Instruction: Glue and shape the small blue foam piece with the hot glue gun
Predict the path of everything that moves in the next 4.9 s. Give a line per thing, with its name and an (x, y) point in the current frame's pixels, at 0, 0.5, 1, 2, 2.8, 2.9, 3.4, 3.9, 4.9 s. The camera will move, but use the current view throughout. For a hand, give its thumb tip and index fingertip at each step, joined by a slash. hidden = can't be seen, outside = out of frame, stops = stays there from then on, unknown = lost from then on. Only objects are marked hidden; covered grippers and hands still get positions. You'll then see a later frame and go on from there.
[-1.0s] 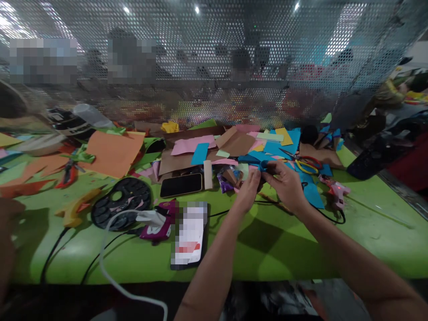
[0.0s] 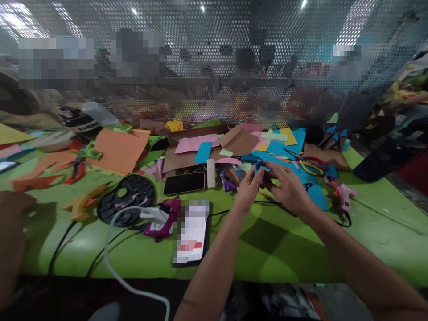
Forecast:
right hand: (263, 181)/(257, 163) (262, 183)/(261, 181) (264, 183)/(262, 188) (266, 183)/(260, 182) (268, 183)/(269, 189) (267, 184)/(266, 187) (267, 180)/(263, 178) stops

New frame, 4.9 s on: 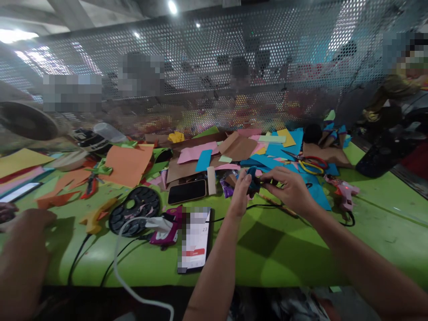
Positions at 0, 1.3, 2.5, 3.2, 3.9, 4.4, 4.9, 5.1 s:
left hand: (251, 172)/(255, 173) (250, 173)/(253, 175) (251, 174)/(254, 175) (264, 180)/(265, 176) (259, 176)/(260, 176) (262, 178)/(260, 171) (262, 180)/(262, 173) (263, 180)/(264, 174)

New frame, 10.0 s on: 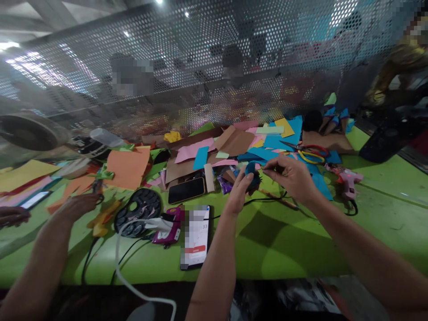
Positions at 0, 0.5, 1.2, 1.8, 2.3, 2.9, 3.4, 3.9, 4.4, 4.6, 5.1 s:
small blue foam piece: (252, 173) (249, 172) (259, 178) (264, 181) (265, 183) (267, 185) (268, 188) (274, 190) (270, 189) stops
left hand: (252, 173)/(256, 170) (254, 173)/(252, 171) (266, 183)/(259, 173) (268, 191)/(263, 176) (269, 193)/(264, 176) (268, 198)/(266, 178) (269, 200)/(267, 172) (272, 202)/(271, 173) (280, 200)/(272, 171) (279, 198)/(273, 172) (278, 194)/(276, 175)
right hand: (264, 172)/(264, 172) (262, 176)/(261, 176) (264, 176)/(263, 178) (270, 178)/(264, 176) (272, 178)/(264, 178) (273, 179)/(265, 181) (267, 179)/(269, 180) (272, 183)/(274, 184) (273, 181)/(273, 183) (271, 180)/(271, 182) (268, 179)/(268, 182)

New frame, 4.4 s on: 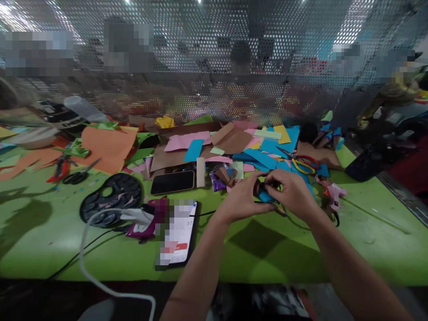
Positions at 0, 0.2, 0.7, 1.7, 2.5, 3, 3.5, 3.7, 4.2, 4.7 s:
small blue foam piece: (263, 193) (264, 192) (264, 191) (253, 181) (252, 181) (253, 182) (255, 186) stops
pink hot glue gun: (334, 193) (334, 193) (334, 193) (334, 193) (334, 193) (336, 195) (343, 186) (348, 180) (314, 186) (298, 193)
left hand: (272, 205)/(267, 175) (271, 203)/(268, 177) (271, 199)/(271, 180) (258, 187)/(260, 168) (259, 190)/(261, 167) (260, 189)/(263, 166) (262, 192)/(265, 168) (262, 193)/(266, 169) (262, 194)/(268, 173) (262, 198)/(271, 180)
right hand: (268, 185)/(267, 188) (266, 184)/(265, 186) (263, 183)/(263, 186) (267, 177)/(261, 175) (279, 174)/(270, 170) (340, 195)/(340, 200) unknown

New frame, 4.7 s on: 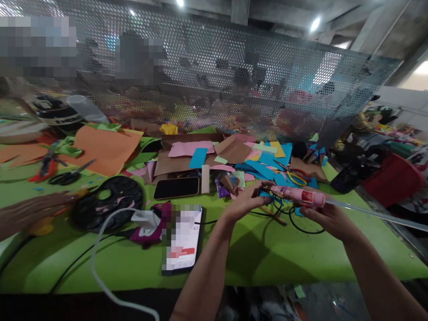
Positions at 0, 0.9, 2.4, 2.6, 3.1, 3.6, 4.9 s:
right hand: (297, 211)/(289, 198) (295, 208)/(298, 208) (297, 206)/(306, 210) (297, 205)/(305, 208) (299, 207)/(306, 209) (299, 208)/(303, 209) (296, 206)/(298, 207)

